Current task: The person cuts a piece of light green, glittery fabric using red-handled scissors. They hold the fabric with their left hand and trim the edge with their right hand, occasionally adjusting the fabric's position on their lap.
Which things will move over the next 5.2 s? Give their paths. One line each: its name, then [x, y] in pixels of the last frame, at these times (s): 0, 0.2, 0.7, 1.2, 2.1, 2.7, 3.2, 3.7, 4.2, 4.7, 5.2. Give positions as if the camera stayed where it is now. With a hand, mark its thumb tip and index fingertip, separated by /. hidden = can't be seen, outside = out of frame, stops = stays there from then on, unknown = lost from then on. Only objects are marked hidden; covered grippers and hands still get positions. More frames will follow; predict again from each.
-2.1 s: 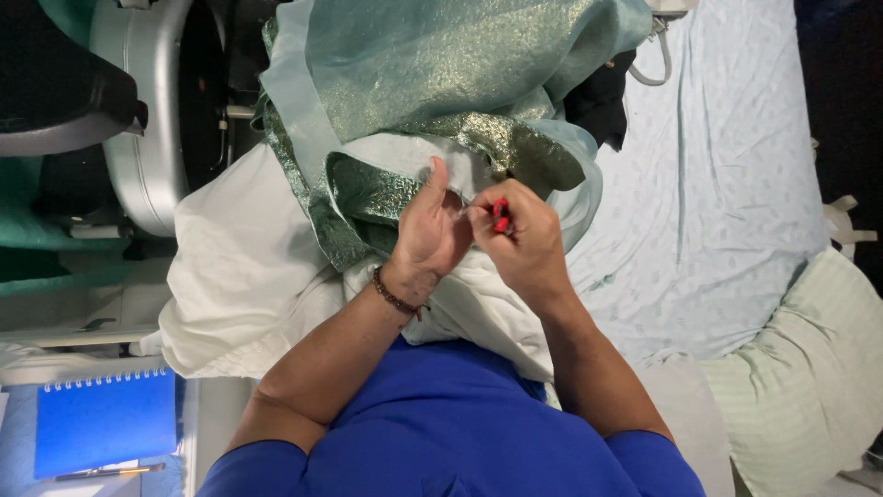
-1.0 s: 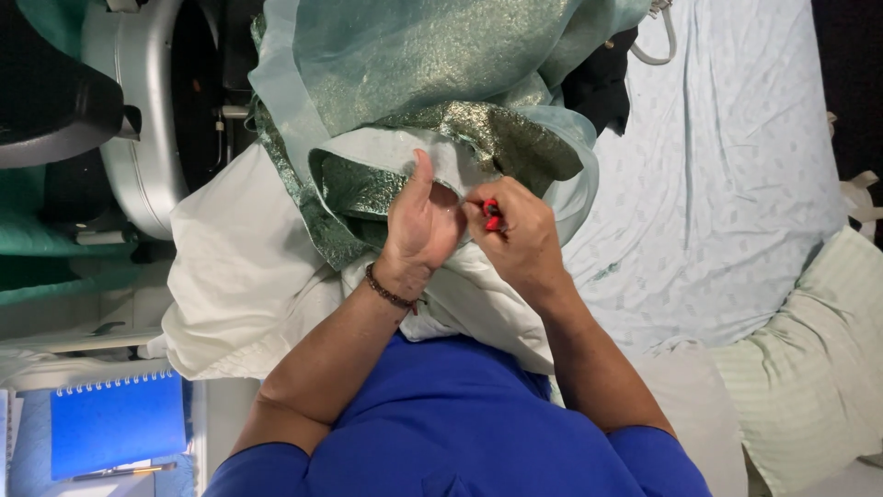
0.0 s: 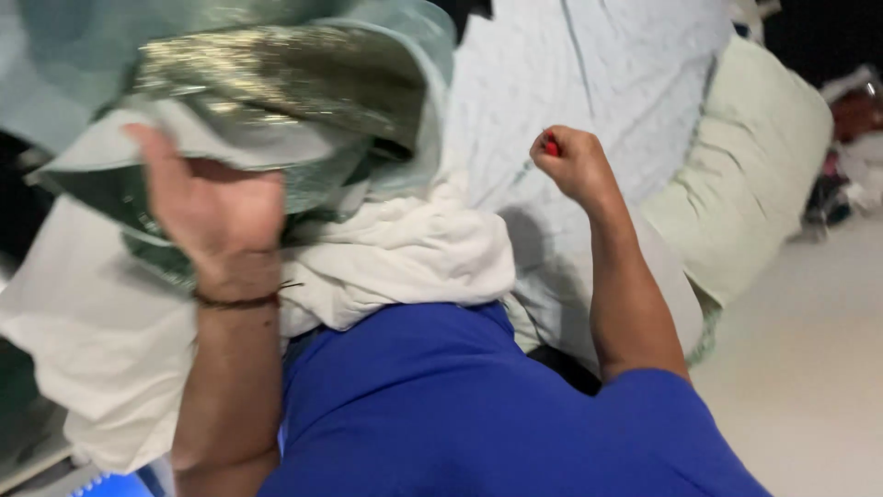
light green glittery fabric: [228, 76] [275, 77] [232, 60] [210, 43] [189, 62] [195, 48] [205, 47] [203, 54] [197, 57] stops
red-handled scissors: [550, 146] [564, 158] [550, 152] [425, 156] [383, 94] [367, 163] [367, 129] stops
left hand: [135, 124]/[181, 65] [129, 124]/[166, 56] [151, 119]/[175, 69] [101, 132]/[138, 90] [202, 166]/[221, 157] [230, 143]/[245, 136] [267, 123]/[290, 114] [281, 120]/[299, 109] [287, 119]/[302, 106] [290, 122]/[312, 118] [294, 123]/[324, 125]
right hand: [538, 157]/[539, 156] [561, 166]/[568, 167] [546, 167]/[552, 161] [396, 151]/[396, 115] [360, 95]/[355, 84] [363, 166]/[347, 123] [371, 133]/[355, 89] [369, 134]/[361, 93] [370, 132]/[363, 99] [370, 134]/[359, 108] [370, 135]/[362, 115]

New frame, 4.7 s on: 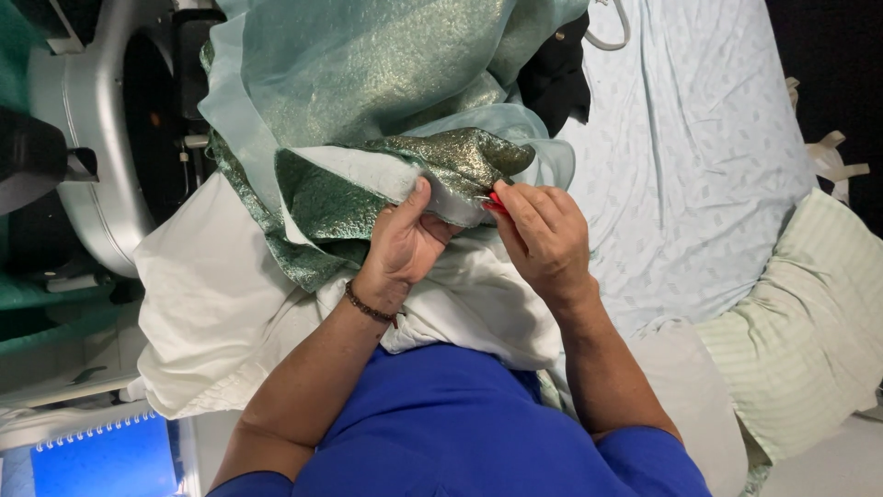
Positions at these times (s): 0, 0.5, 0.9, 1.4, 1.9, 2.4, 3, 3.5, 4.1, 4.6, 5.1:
left hand: [426, 178]/[443, 179] [428, 179]/[450, 186] [428, 181]/[450, 188] [428, 181]/[449, 183] [433, 192]/[446, 186] [433, 190]/[448, 187] [443, 194]/[455, 186] [447, 198]/[460, 193] [455, 206]/[462, 195] stops

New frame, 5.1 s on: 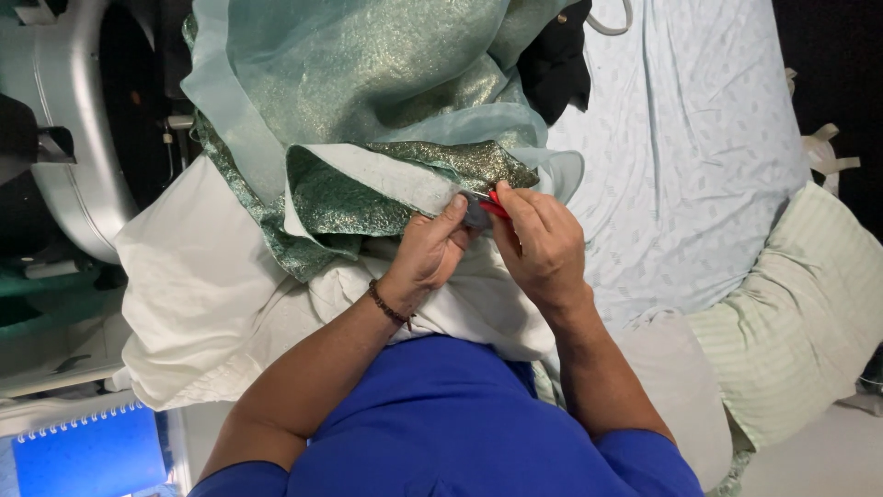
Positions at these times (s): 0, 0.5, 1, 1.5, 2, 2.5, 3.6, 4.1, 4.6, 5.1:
light green glittery fabric: [381, 117] [380, 118] [380, 121] [376, 121] [369, 119] [374, 120] [378, 147] stops
red-handled scissors: [491, 203] [491, 202] [491, 202] [491, 228] [495, 235] [493, 246] [479, 255] [518, 250] [640, 239] [604, 251]
left hand: [460, 203]/[467, 188] [464, 203]/[469, 187] [465, 202]/[470, 188] [450, 198]/[466, 197] [444, 194]/[471, 197] [433, 188]/[473, 190] [451, 270]/[437, 265] [473, 246]/[476, 242] [601, 219]/[603, 220] [600, 249]/[602, 240]
right hand: [493, 204]/[498, 182] [493, 203]/[497, 181] [493, 205]/[496, 183] [468, 208]/[476, 186] [479, 201]/[470, 196] [473, 216]/[471, 204] [474, 268]/[474, 250] [483, 248]/[487, 244] [613, 223]/[614, 221] [600, 254]/[603, 247]

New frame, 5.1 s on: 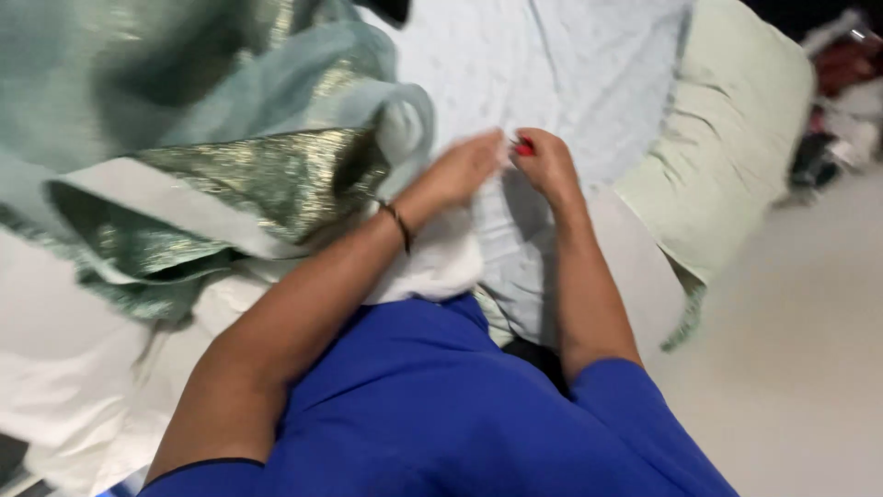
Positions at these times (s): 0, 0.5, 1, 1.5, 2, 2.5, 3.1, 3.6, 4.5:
light green glittery fabric: [200, 131] [200, 131] [176, 133] [199, 91] [181, 96] [197, 109] [188, 102] [184, 116] [196, 109]
red-handled scissors: [523, 148] [442, 210] [340, 289] [408, 179] [390, 162] [300, 180] [306, 179] [293, 194] [291, 249]
left hand: [504, 155]/[507, 141] [120, 278]/[160, 276] [194, 198]/[198, 194] [230, 238]/[207, 226] [248, 220]/[245, 242] [228, 218]/[215, 195] [252, 223]/[223, 195] [257, 225]/[227, 196] [281, 227]/[261, 208]
right hand: [520, 152]/[521, 144] [407, 212]/[406, 202] [309, 272]/[287, 241] [367, 139]/[350, 141] [346, 159]/[331, 139] [257, 191]/[250, 182] [257, 186]/[250, 180] [248, 197]/[239, 190] [277, 272]/[272, 240]

